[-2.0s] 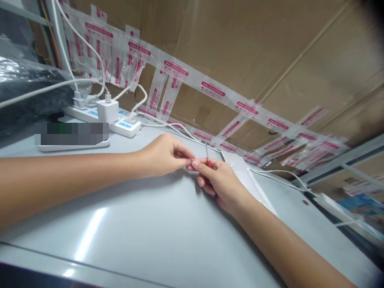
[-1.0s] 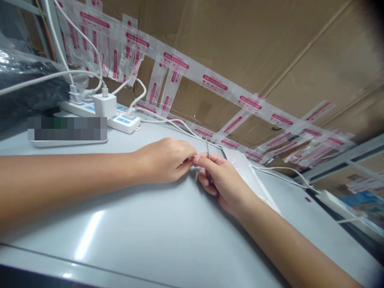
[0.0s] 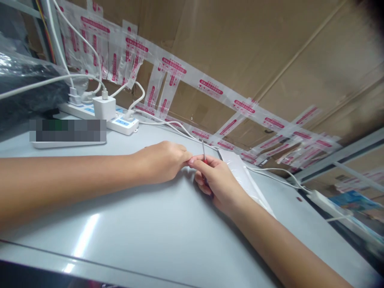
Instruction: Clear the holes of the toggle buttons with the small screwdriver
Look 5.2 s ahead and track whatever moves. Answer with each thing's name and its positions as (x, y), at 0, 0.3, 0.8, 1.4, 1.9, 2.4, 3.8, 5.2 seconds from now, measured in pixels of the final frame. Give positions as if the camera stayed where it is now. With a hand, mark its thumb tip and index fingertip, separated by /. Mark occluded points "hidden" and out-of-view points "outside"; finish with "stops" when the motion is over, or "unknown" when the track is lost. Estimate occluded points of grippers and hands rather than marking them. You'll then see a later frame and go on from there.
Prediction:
small screwdriver with red and purple handle: (205, 164) (241, 155) (250, 178) (258, 200) (241, 171) (202, 152) (195, 158) (193, 166)
black toggle button housing: hidden hidden hidden hidden hidden (170, 153) (175, 142) (178, 151)
left hand: (188, 163)/(185, 170) (178, 144)/(186, 148) (157, 136)/(158, 141) (146, 152)/(152, 155) (162, 155)/(167, 162) (166, 155)/(172, 159) (173, 144)/(175, 141) (177, 153)/(179, 154)
right hand: (188, 161)/(192, 167) (223, 151)/(227, 155) (251, 209)/(258, 220) (250, 207)/(243, 202) (219, 166)/(222, 181) (197, 146)/(191, 155) (189, 154)/(186, 165) (187, 163)/(191, 179)

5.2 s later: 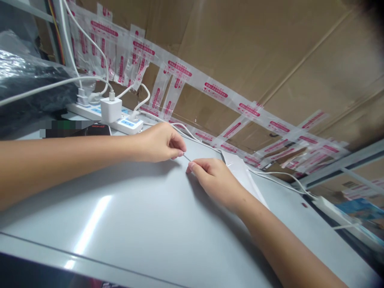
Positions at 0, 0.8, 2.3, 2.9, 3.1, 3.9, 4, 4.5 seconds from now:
left hand: (180, 155)/(183, 155) (171, 156)/(174, 164) (183, 151)/(185, 148) (182, 156)/(187, 152) (184, 152)/(188, 149) (187, 151)/(188, 153) stops
right hand: (190, 165)/(194, 181) (194, 168)/(203, 185) (195, 160)/(195, 179) (193, 163)/(200, 182) (194, 161)/(198, 180) (194, 163)/(197, 180) (194, 163)/(198, 179) (196, 162)/(200, 175)

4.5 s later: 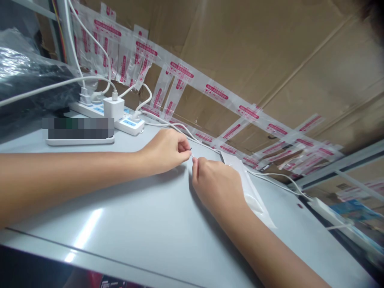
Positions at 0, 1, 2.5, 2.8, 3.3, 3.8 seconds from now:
black toggle button housing: (190, 150) (189, 154) (188, 158) (186, 163) stops
left hand: (190, 153)/(189, 154) (184, 155)/(184, 158) (185, 161)/(185, 163) (183, 166)/(184, 167) stops
right hand: (197, 162)/(201, 175) (196, 165)/(200, 178) (188, 160)/(190, 165) (188, 163)/(190, 171) stops

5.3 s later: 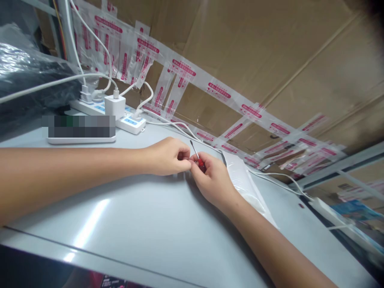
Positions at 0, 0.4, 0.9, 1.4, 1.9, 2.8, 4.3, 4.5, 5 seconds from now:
small screwdriver with red and purple handle: (201, 162) (201, 161) (207, 160) (206, 161) (207, 161) (206, 166) (205, 168) stops
black toggle button housing: hidden hidden (191, 161) (190, 161) (191, 159) (180, 166) stops
black toggle button plunger with spring: hidden hidden (193, 161) (192, 162) (193, 159) (189, 169) stops
left hand: (188, 165)/(183, 167) (187, 163)/(182, 167) (188, 163)/(187, 163) (189, 162)/(188, 164) (190, 160)/(189, 165) (175, 153)/(177, 144) (159, 152)/(178, 145) (159, 149)/(178, 146) (165, 143)/(174, 145)
right hand: (189, 163)/(191, 169) (189, 163)/(191, 169) (193, 159)/(197, 167) (191, 162)/(193, 167) (195, 164)/(195, 166) (198, 163)/(201, 171) (207, 162)/(206, 163) (214, 158)/(210, 160) (220, 157)/(213, 154)

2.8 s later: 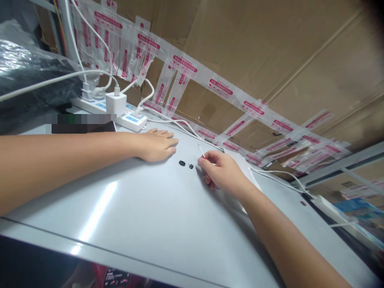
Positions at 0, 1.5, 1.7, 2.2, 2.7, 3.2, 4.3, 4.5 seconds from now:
left hand: (176, 150)/(178, 142) (161, 149)/(179, 143) (160, 147)/(179, 144) (166, 140)/(175, 142) (163, 143)/(169, 139) (168, 143)/(167, 141) (176, 136)/(180, 131) (187, 137)/(187, 134)
right hand: (200, 161)/(203, 168) (208, 159)/(208, 160) (215, 155)/(212, 158) (221, 154)/(214, 152) (218, 155)/(214, 153) (217, 155)/(213, 155) (216, 154)/(213, 153) (219, 152)/(212, 149)

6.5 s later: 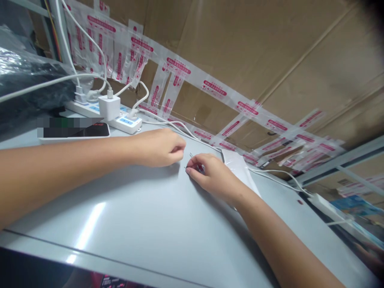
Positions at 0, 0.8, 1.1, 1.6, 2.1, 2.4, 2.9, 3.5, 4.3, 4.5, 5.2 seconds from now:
black toggle button housing: (179, 160) (179, 151) (181, 148) (181, 152) (185, 147) (186, 148) (189, 148) (192, 150) (193, 151) stops
black toggle button plunger with spring: (187, 167) (186, 170) (189, 159) (192, 155) (196, 151) stops
left hand: (179, 155)/(174, 161) (175, 153)/(180, 154) (180, 150)/(187, 150) (182, 153)/(183, 153) (185, 149)/(186, 147) (189, 149)/(188, 146) (191, 150)/(192, 148) (194, 152)/(196, 152) (192, 153)/(195, 158) (192, 151)/(195, 160) (191, 155)/(195, 161)
right hand: (189, 170)/(189, 172) (190, 172)/(191, 173) (193, 161)/(191, 160) (196, 155)/(192, 154) (198, 154)/(200, 149) (195, 153)/(199, 151) (193, 153)/(194, 153) (194, 151)/(196, 153) (194, 153)/(195, 152) (195, 152)/(196, 151) (197, 150)/(200, 155)

